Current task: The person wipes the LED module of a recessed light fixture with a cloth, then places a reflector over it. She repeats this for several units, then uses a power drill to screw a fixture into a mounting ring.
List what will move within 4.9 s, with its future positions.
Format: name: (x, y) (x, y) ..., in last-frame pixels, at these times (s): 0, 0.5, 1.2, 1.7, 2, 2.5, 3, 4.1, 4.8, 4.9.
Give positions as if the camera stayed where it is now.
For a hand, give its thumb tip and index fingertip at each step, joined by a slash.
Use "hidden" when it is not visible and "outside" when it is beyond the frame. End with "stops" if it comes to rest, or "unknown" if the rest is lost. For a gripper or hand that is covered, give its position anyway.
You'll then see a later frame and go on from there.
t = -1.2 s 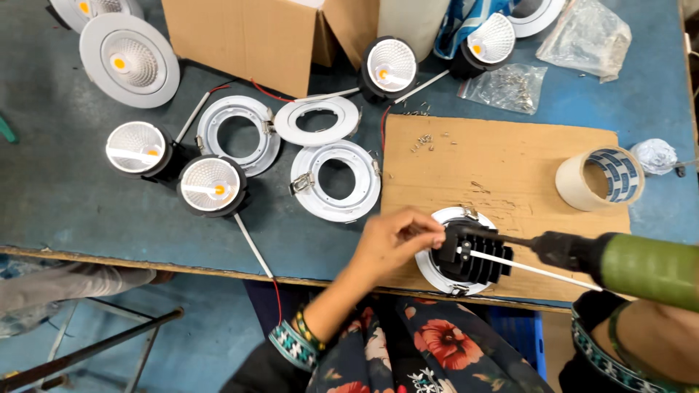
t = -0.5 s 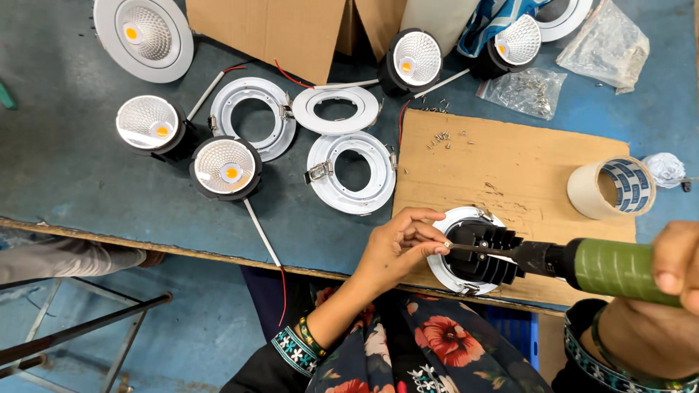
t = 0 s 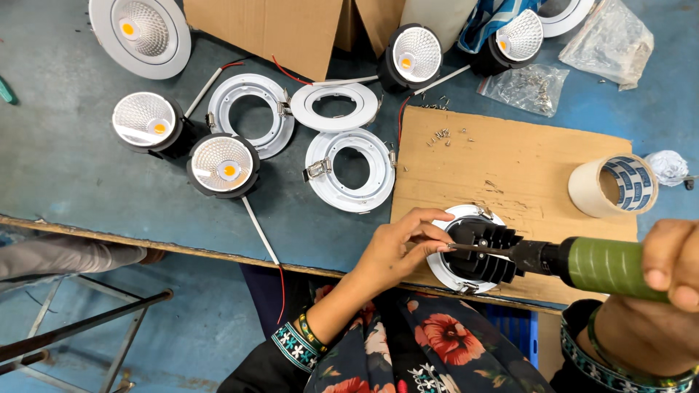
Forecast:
green electric screwdriver: (588, 264) (575, 274) (538, 287) (529, 298) (524, 293) (661, 308) (680, 250) (651, 264) (652, 274) (642, 277)
black finned light fixture with white ring: (472, 250) (472, 250) (477, 256) (483, 257) (482, 260) (479, 263) (481, 247) stops
small metal screw: hidden hidden hidden hidden hidden hidden hidden (509, 220) (515, 234) (514, 238)
left hand: (443, 246)/(449, 216) (471, 202)/(490, 202) (523, 238)/(527, 252) (526, 234)/(537, 250) (525, 241)/(534, 252) (524, 241)/(533, 245) (440, 150)/(444, 141) (498, 218)/(502, 189) (529, 313)/(530, 288) (525, 335)/(534, 307)
right hand: outside/(688, 306) outside/(684, 324) (641, 370)/(617, 325) (606, 333)/(590, 343) (627, 339)/(589, 313) outside outside outside outside outside

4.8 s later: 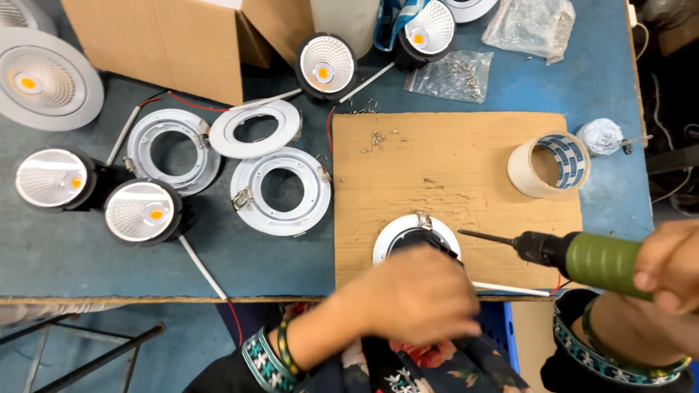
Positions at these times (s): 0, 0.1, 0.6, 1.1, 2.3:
green electric screwdriver: (590, 259) (578, 264) (558, 264) (554, 271) (536, 252)
black finned light fixture with white ring: (417, 240) (417, 240) (429, 256) (429, 261) (426, 265)
left hand: (460, 323)/(458, 297) (462, 343)/(468, 313) (456, 312)/(438, 244) (438, 300)/(433, 248) (430, 298)/(434, 251)
right hand: (639, 281)/(670, 300) (639, 294)/(677, 305) (664, 341)/(648, 300) (658, 318)/(649, 315) (651, 252)/(604, 284)

